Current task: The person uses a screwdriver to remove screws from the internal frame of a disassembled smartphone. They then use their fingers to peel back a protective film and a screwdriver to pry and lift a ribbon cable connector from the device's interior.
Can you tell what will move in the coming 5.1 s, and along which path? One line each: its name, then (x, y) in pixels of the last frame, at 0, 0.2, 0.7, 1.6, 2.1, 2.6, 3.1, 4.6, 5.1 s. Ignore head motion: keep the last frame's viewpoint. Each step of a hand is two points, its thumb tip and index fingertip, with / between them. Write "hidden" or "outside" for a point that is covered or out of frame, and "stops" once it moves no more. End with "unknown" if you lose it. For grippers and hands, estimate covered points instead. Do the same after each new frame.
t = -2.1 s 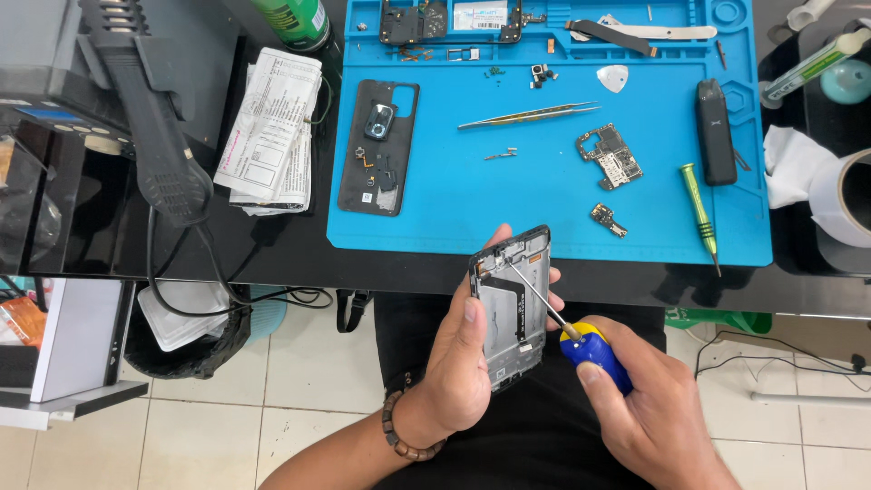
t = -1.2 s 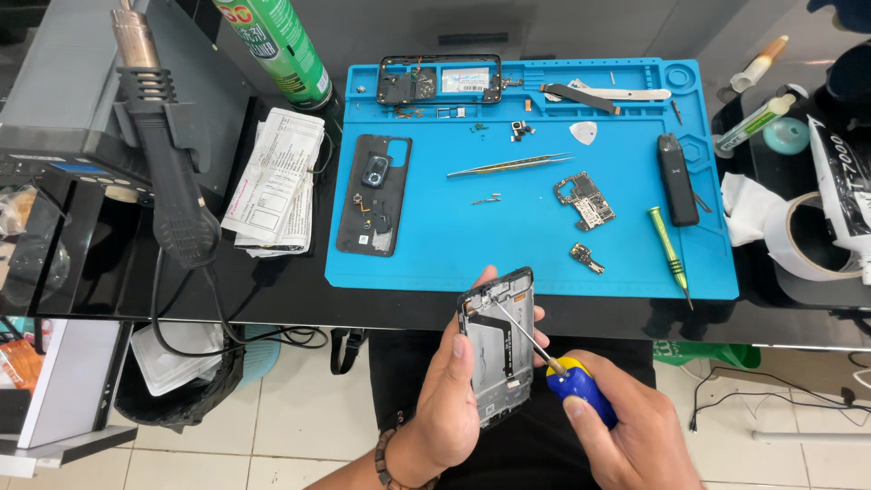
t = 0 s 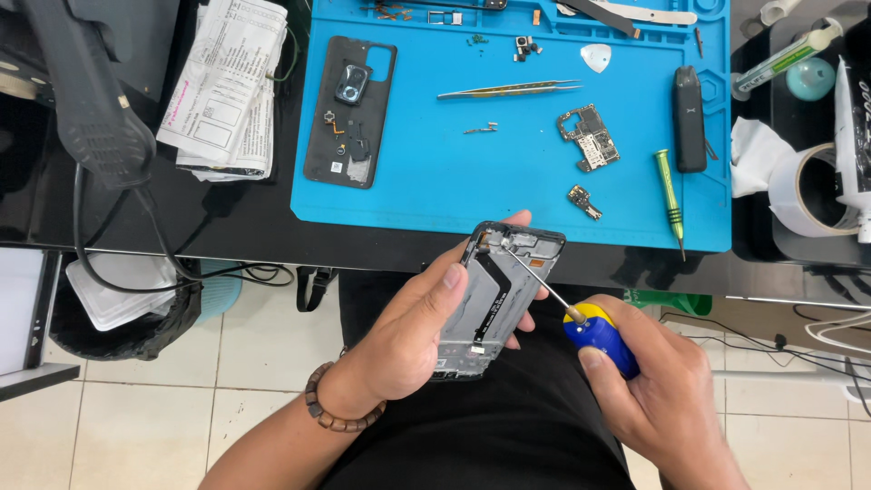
gray smartphone frame with black ribbon cable: (498, 297) (495, 297) (483, 307) (610, 395) (619, 401) (621, 397) (618, 404) (652, 412) (641, 407)
blue and yellow electric screwdriver: (597, 336) (595, 334) (580, 352) (635, 336) (640, 344) (640, 339) (642, 351) (671, 356) (659, 357)
left hand: (461, 274)/(523, 228) (458, 272)/(519, 224) (457, 272)/(534, 285) (623, 381)/(656, 381) (629, 389)/(656, 387) (626, 386)/(658, 398) (626, 395)/(659, 412) (665, 407)/(685, 416) (655, 388)/(680, 421)
right hand: (590, 356)/(587, 319) (588, 353)/(584, 318) (598, 350)/(542, 321) (641, 292)/(628, 288) (654, 285)/(648, 297) (658, 275)/(645, 284) (681, 259)/(670, 262) (692, 286)/(678, 295) (681, 310)/(668, 318)

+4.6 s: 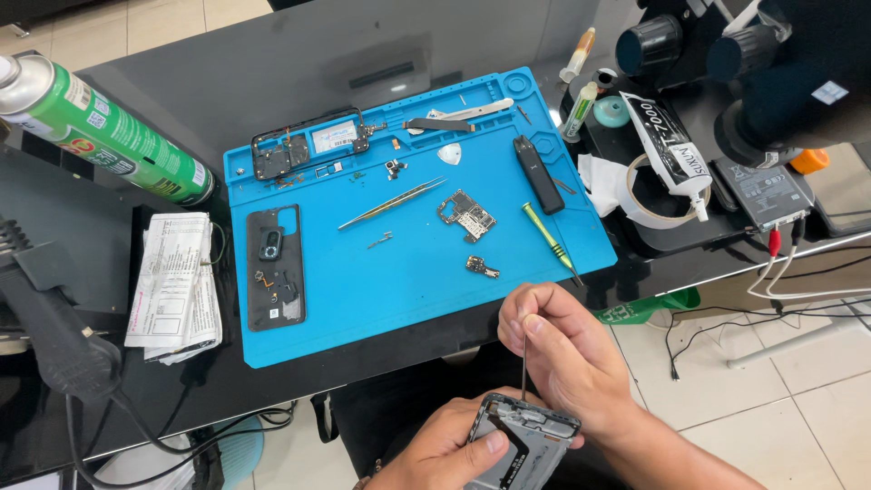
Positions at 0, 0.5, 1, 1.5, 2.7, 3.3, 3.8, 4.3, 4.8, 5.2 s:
left hand: (512, 439)/(565, 437) (504, 425)/(563, 442) (498, 436)/(557, 450) (495, 439)/(557, 455) (504, 449)/(562, 459) (493, 443)/(556, 456) (491, 436)/(551, 455) (501, 447)/(556, 442) (503, 450)/(560, 453) (496, 440)/(549, 444)
right hand: (531, 324)/(526, 334) (538, 344)/(536, 353) (529, 350)/(531, 349) (537, 345)/(534, 317) (527, 351)/(528, 350) (521, 348)/(521, 351) (551, 327)/(537, 319) (527, 349)/(526, 353) (521, 347)/(522, 350) (649, 256)/(645, 253)

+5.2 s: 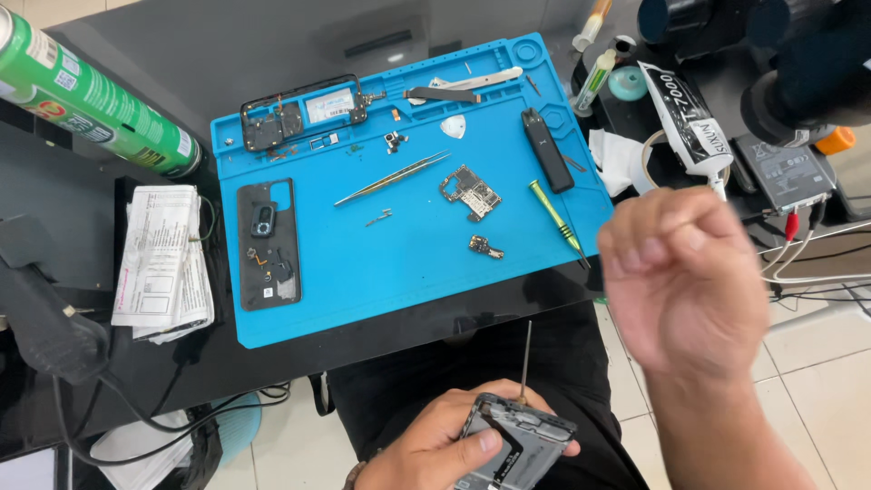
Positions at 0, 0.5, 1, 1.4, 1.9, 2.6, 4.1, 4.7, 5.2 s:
gray smartphone frame with black ribbon cable: (513, 445) (496, 440) (478, 422) (406, 400) (376, 403) (378, 398) (396, 381) (407, 396) (410, 395)
blue and yellow electric screwdriver: (521, 396) (504, 391) (516, 470) (571, 372) (543, 377) (529, 380) (496, 346) (488, 355) (484, 356)
left hand: (505, 439)/(558, 440) (481, 431)/(537, 421) (458, 407)/(493, 405) (369, 399)/(428, 329) (323, 408)/(407, 331) (327, 410)/(405, 331) (360, 406)/(408, 325) (382, 404)/(413, 321) (383, 401)/(417, 322)
right hand: (673, 246)/(670, 243) (518, 359)/(531, 381) (517, 440)/(478, 416) (579, 381)/(545, 359) (529, 401)/(531, 360) (516, 403)/(517, 368) (449, 362)/(466, 343) (434, 363)/(455, 349) (432, 363)/(451, 350)

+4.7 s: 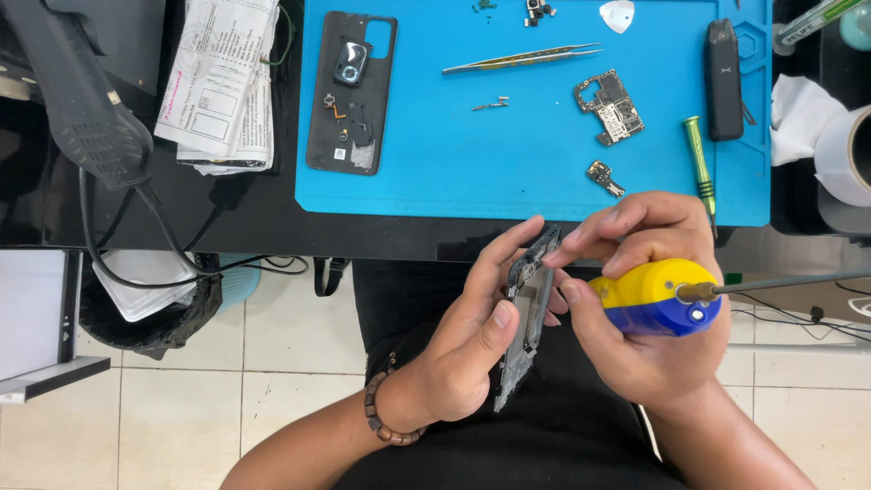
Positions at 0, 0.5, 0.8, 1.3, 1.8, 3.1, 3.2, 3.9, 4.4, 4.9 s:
gray smartphone frame with black ribbon cable: (525, 313) (527, 313) (531, 310) (537, 302) (536, 302) (540, 349) (539, 346) (485, 291) (489, 291) (484, 280)
blue and yellow electric screwdriver: (657, 298) (653, 298) (648, 287) (656, 285) (667, 287) (721, 291) (718, 289) (586, 349) stops
left hand: (511, 314)/(538, 230) (512, 312)/(541, 232) (525, 320)/(548, 234) (533, 330)/(551, 238) (526, 326)/(552, 241) (509, 299)/(591, 309) (507, 300)/(587, 297) (455, 346)/(486, 237) (463, 347)/(493, 239) (468, 347)/(487, 237)
right hand: (566, 285)/(613, 279) (566, 285)/(608, 279) (557, 283)/(603, 270) (555, 285)/(610, 266) (562, 286)/(622, 270) (631, 293)/(684, 274) (645, 287)/(679, 277) (581, 372)/(553, 323) (581, 369)/(552, 326) (576, 367)/(566, 318)

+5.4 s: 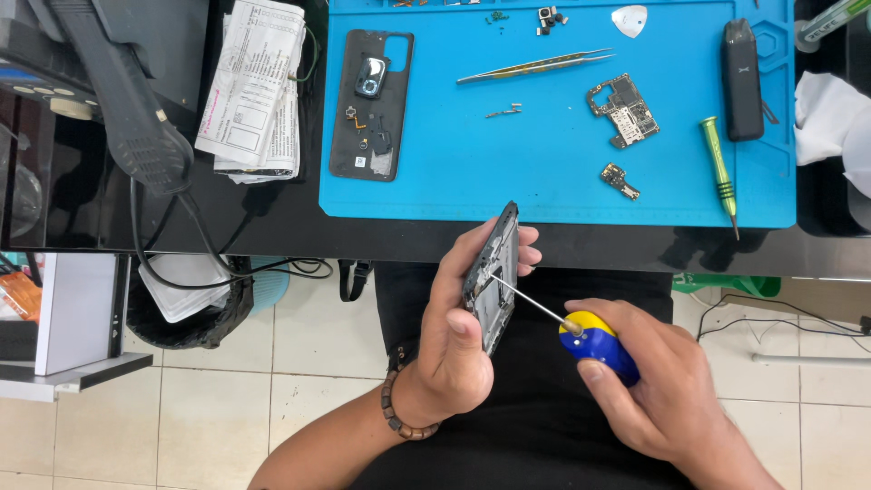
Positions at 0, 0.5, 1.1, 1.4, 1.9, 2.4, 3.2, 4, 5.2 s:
gray smartphone frame with black ribbon cable: (493, 279) (490, 285) (482, 281) (482, 283) (516, 289) (516, 290) (517, 264) (594, 310) (576, 298)
blue and yellow electric screwdriver: (596, 344) (605, 340) (626, 323) (644, 316) outside (857, 188) (835, 183) stops
left hand: (459, 327)/(499, 233) (452, 336)/(498, 235) (415, 242)/(523, 219) (415, 244)/(519, 220) (456, 250)/(546, 238) (456, 253)/(541, 236) (454, 229)/(554, 204) (453, 276)/(568, 312) (536, 298)/(597, 284)
right hand: (585, 364)/(575, 317) (596, 359)/(584, 313) (628, 334)/(604, 298) (645, 322)/(627, 287) (853, 305)/outside (823, 210)/outside (823, 230)/outside (663, 247)/(662, 200) (604, 294)/(595, 299)

